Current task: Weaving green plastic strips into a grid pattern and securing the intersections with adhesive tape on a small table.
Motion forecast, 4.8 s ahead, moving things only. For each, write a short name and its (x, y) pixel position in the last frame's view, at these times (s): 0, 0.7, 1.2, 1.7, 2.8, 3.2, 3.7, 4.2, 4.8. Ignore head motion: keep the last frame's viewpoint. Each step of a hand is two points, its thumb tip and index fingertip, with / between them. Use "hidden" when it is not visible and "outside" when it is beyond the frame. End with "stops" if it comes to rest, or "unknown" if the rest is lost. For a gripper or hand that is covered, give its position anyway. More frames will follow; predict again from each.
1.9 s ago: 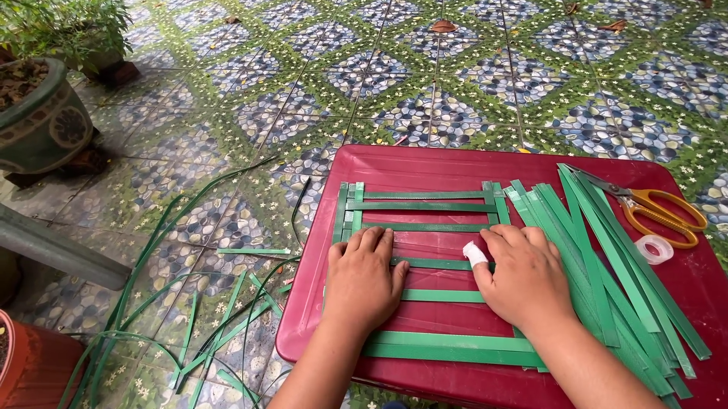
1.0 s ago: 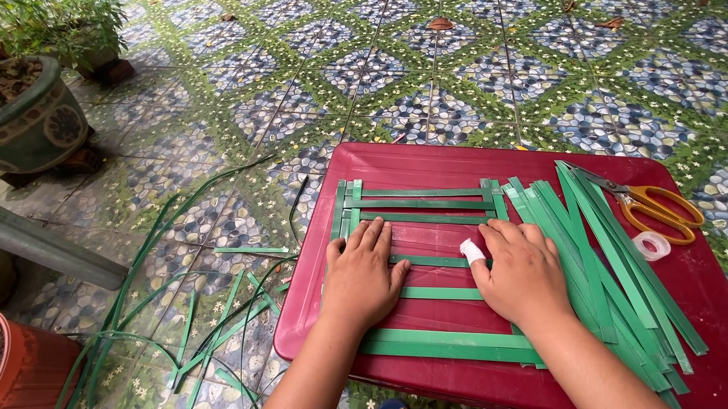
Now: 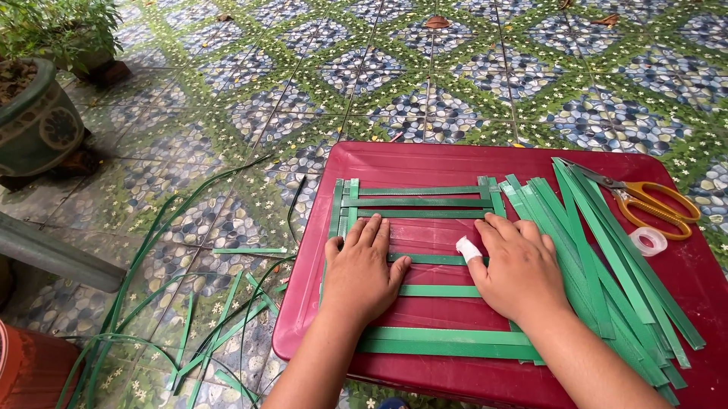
right hand: (478, 259)/(479, 226) (478, 260)/(480, 226) (481, 255)/(479, 233) (470, 264)/(464, 248) (470, 269)/(466, 240) (470, 270)/(468, 244) (473, 268)/(471, 245) (476, 264)/(472, 237) (533, 251)/(526, 233)

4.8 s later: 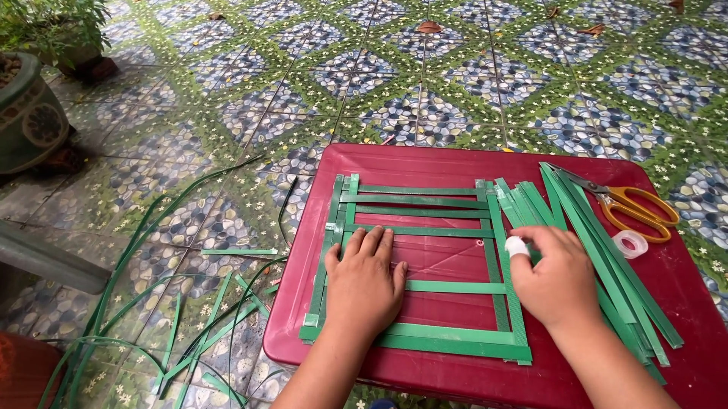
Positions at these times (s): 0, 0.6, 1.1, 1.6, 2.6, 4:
woven grid of green plastic strips: (417, 264) (419, 263) (418, 268) (418, 267) (422, 261) (427, 249)
left hand: (403, 263)/(389, 231) (418, 283)/(400, 261) (405, 303)/(398, 278) (421, 309)/(399, 271) (416, 293)/(393, 255) (419, 291)/(394, 238)
right hand: (521, 252)/(514, 235) (477, 284)/(468, 263) (450, 306)/(443, 278) (447, 309)/(440, 274) (444, 309)/(444, 265) (435, 302)/(446, 256)

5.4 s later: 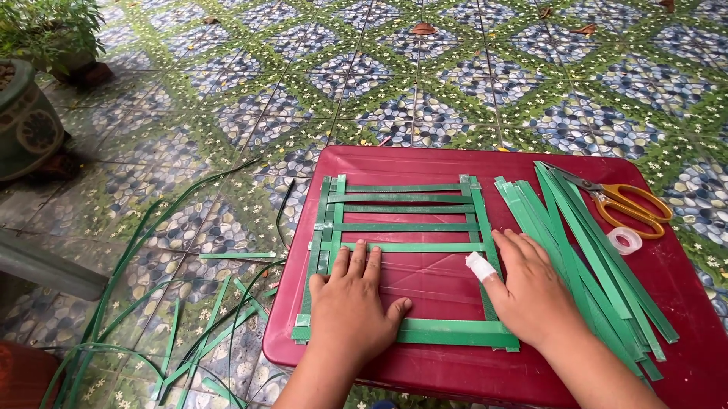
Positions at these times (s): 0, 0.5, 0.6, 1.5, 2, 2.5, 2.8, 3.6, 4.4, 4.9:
left hand: (411, 298)/(376, 247) (408, 284)/(384, 251) (415, 306)/(391, 270) (430, 366)/(414, 323) (423, 344)/(418, 337) (349, 279)/(348, 266) (436, 290)/(439, 284) (414, 286)/(415, 275) (324, 254)/(325, 253) (320, 245)/(320, 240)
right hand: (488, 271)/(494, 234) (465, 269)/(476, 234) (463, 285)/(466, 249) (443, 345)/(429, 334) (441, 334)/(437, 327) (466, 309)/(451, 284) (460, 299)/(449, 284) (467, 301)/(450, 278) (465, 302)/(453, 273) (461, 302)/(450, 275)

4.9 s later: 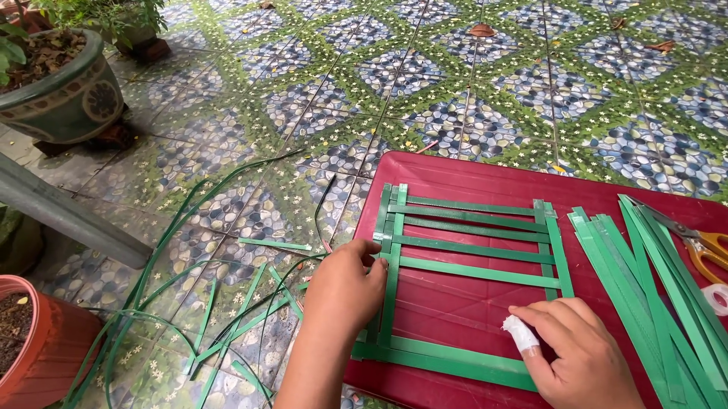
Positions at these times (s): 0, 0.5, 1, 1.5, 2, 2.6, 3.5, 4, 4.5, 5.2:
woven grid of green plastic strips: (470, 274) (468, 275) (468, 273) (467, 274) (465, 274) (470, 277) (470, 277) (477, 311) (478, 325) (476, 323)
left hand: (380, 261)/(377, 253) (372, 251)/(376, 240) (369, 249)/(374, 235) (368, 248)/(373, 233) (373, 249)/(377, 234) (381, 260)/(377, 244) (386, 268)/(370, 247) (385, 280)/(364, 276) (392, 269)/(370, 255) (392, 270)/(374, 255)
right hand: (523, 341)/(513, 310) (523, 343)/(512, 310) (524, 344)/(511, 310) (523, 342)/(510, 312) (524, 341)/(511, 314) (545, 331)/(534, 301) (599, 300)/(580, 274) (602, 307)/(588, 300) (604, 297)/(582, 276) (594, 294)/(560, 273)

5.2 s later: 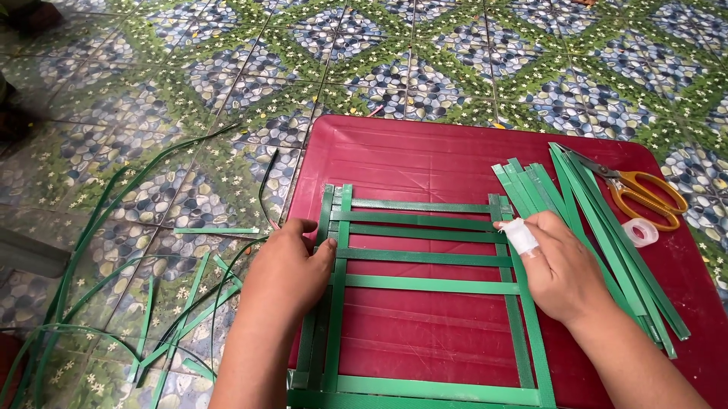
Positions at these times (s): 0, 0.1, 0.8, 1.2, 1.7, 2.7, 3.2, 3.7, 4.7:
left hand: (330, 242)/(312, 228) (330, 242)/(313, 228) (332, 243)/(316, 230) (336, 247)/(318, 227) (346, 247)/(331, 235) (354, 242)/(334, 228) (355, 243)/(337, 229) (354, 243)/(333, 223) (313, 241)/(317, 214)
right hand: (531, 241)/(500, 225) (528, 242)/(500, 226) (526, 240)/(504, 224) (459, 249)/(445, 224) (390, 224)/(376, 207) (408, 212)/(390, 200) (411, 202)/(396, 190) (402, 202)/(386, 192) (392, 220)/(369, 213)

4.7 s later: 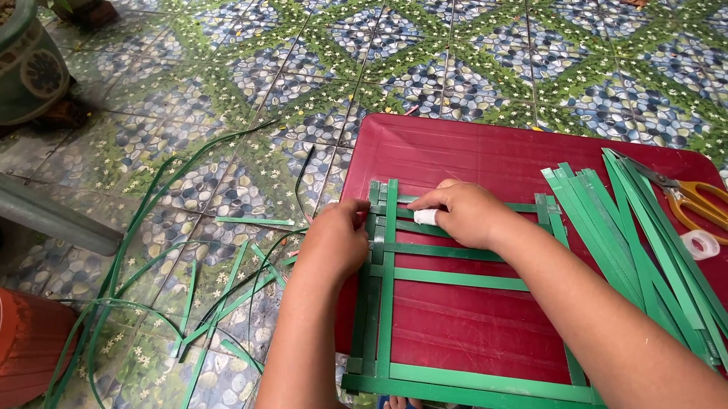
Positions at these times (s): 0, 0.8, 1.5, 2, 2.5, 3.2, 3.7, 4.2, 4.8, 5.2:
left hand: (362, 234)/(365, 209) (361, 244)/(369, 205) (359, 246)/(370, 205) (360, 246)/(373, 206) (362, 248)/(371, 207) (362, 245)/(364, 211) (367, 246)/(366, 211) (370, 247)/(370, 219) (369, 237)/(370, 211) (373, 240)/(374, 215)
right hand: (439, 218)/(415, 210) (433, 236)/(419, 212) (433, 230)/(423, 219) (434, 237)/(422, 226) (434, 234)/(420, 223) (433, 233)/(414, 220) (434, 231)/(411, 220) (436, 232)/(413, 217) (596, 241)/(576, 232) (597, 244)/(569, 223)

